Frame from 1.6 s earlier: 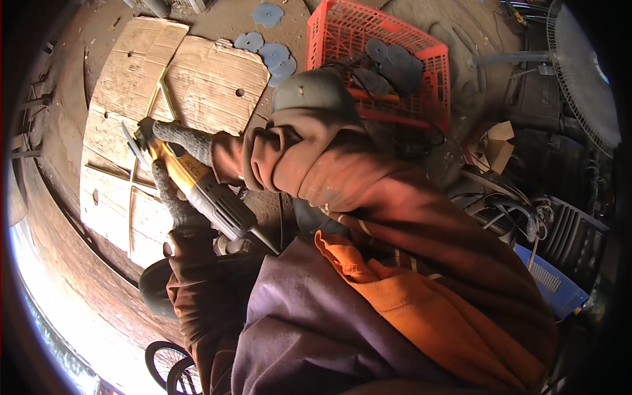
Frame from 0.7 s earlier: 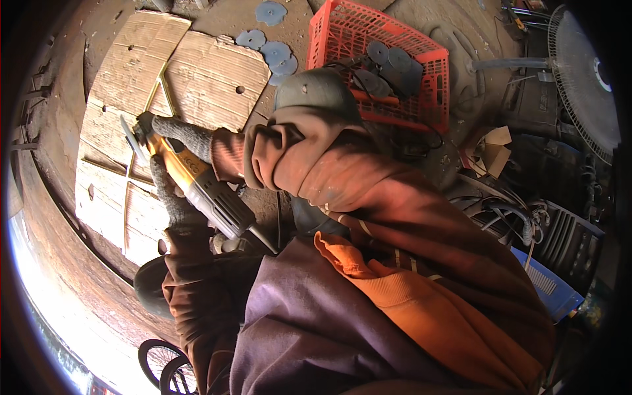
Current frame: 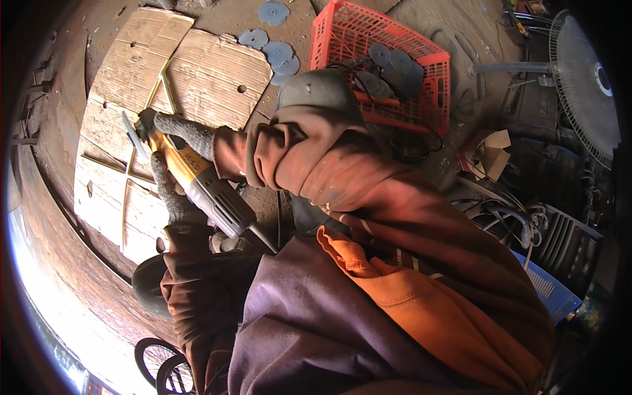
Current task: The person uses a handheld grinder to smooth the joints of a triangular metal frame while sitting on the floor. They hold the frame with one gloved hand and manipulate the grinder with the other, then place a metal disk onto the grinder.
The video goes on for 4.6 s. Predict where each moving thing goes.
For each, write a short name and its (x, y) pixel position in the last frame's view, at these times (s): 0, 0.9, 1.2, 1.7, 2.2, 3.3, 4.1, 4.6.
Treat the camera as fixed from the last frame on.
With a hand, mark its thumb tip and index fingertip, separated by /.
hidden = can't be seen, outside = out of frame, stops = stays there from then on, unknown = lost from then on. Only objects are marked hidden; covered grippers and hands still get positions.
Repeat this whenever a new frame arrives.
yellow angle grinder: (194, 177) (193, 179) (189, 180) (175, 181) (193, 171) (243, 189) (327, 195) (345, 206)
worn gray sanding disc with white back: (131, 133) (129, 136) (129, 137) (121, 138) (131, 126) (213, 130) (311, 116) hidden
small metal lock nut: hidden hidden hidden hidden hidden (218, 126) (321, 113) hidden
left hand: (152, 165)/(172, 144) (154, 163)/(172, 146) (150, 163)/(169, 144) (144, 166)/(157, 146) (151, 158)/(175, 138) (237, 173)/(199, 135) (339, 156)/(294, 129) (346, 167)/(312, 132)
right hand: (157, 119)/(149, 122) (158, 119)/(149, 121) (156, 114)/(146, 117) (154, 104)/(141, 107) (158, 115)/(154, 135) (233, 131)/(215, 132) (345, 87)/(340, 65) (312, 149)/(303, 132)

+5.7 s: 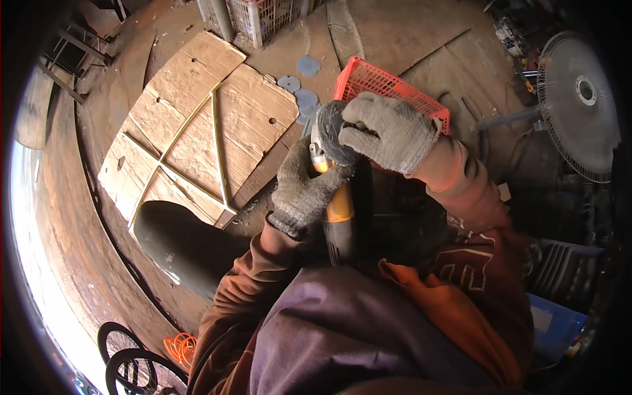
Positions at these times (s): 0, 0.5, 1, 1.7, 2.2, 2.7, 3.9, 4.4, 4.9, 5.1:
worn gray sanding disc with white back: (334, 132) (336, 132) (340, 131) (337, 130) (339, 130) (336, 125) (333, 130) (337, 128) (341, 125) (359, 112)
left hand: (349, 165)/(331, 143) (351, 169)/(331, 143) (331, 145)/(328, 141) (324, 144)/(327, 142) (321, 145)/(328, 142) (321, 146)/(325, 144) (306, 141)/(319, 138) (315, 133)/(321, 139) (325, 138)/(320, 148) (332, 147)/(319, 139)
right hand: (355, 138)/(349, 121) (353, 144)/(348, 119) (360, 138)/(354, 117) (355, 142)/(351, 121) (365, 133)/(367, 122) (343, 148)/(351, 124) (345, 142)/(347, 123) (331, 152)/(346, 128) (347, 135)/(354, 132) (371, 114)/(365, 110)

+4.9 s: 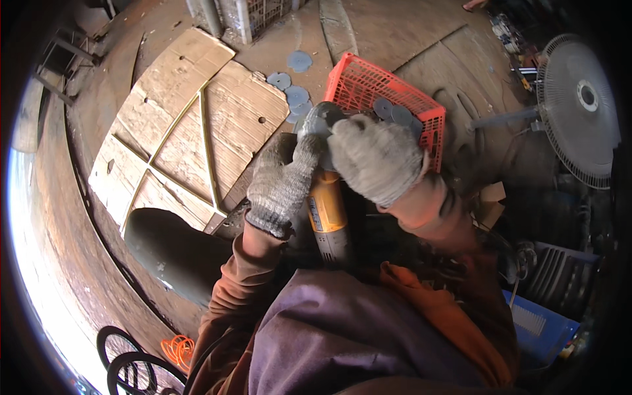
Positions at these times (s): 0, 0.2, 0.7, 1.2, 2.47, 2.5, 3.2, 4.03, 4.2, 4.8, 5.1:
yellow angle grinder: (326, 197) (326, 201) (277, 192) (265, 207) (325, 187) (326, 188) (233, 152) (238, 154) stops
worn gray sanding disc with white back: (333, 128) (352, 116) (441, 98) hidden hidden hidden hidden hidden hidden hidden hidden
blue-gray sanding disc: (299, 61) (299, 61) (299, 61) (299, 61) (299, 61) (299, 61) (299, 61) (299, 61) (299, 61) (303, 67) (269, 58)
left hand: (316, 142)/(310, 151) (324, 152)/(309, 141) (248, 142)/(257, 132) (236, 163)/(230, 147) (308, 156)/(307, 133) (310, 157)/(308, 132) (225, 127)/(218, 121) (232, 135)/(225, 134) (238, 138)/(227, 128) (241, 145)/(227, 130) (243, 140)/(229, 125)
right hand: (340, 139)/(347, 136) (366, 118)/(359, 113) (452, 101)/(452, 96) (475, 179)/(476, 184) (467, 160)/(475, 168) (468, 157)/(476, 164) (413, 111)/(410, 102) (382, 99)/(380, 99) (345, 62)/(343, 61) (303, 68)/(297, 58) (276, 61)/(280, 62)

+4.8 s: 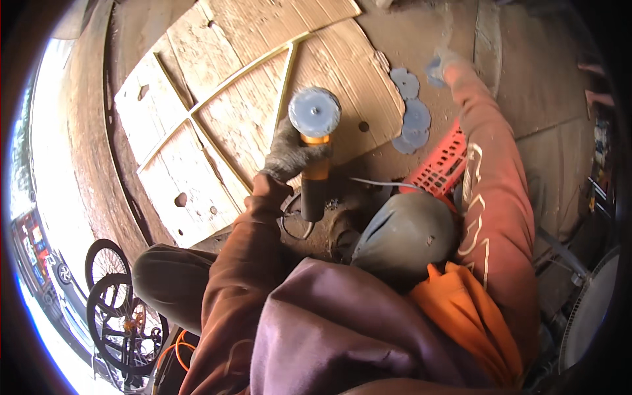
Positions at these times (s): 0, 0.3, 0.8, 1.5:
yellow angle grinder: (316, 163) (319, 159) (326, 156) (330, 156)
blue-gray sanding disc: (436, 71) (415, 53) (332, 109) (333, 104)
left hand: (331, 150)/(319, 115) (336, 147)/(324, 110) (314, 118)/(311, 108) (326, 107)/(320, 96)
right hand: (434, 72)/(432, 54) (422, 62)/(424, 63) (354, 100)/(359, 101) (345, 102)/(354, 93)

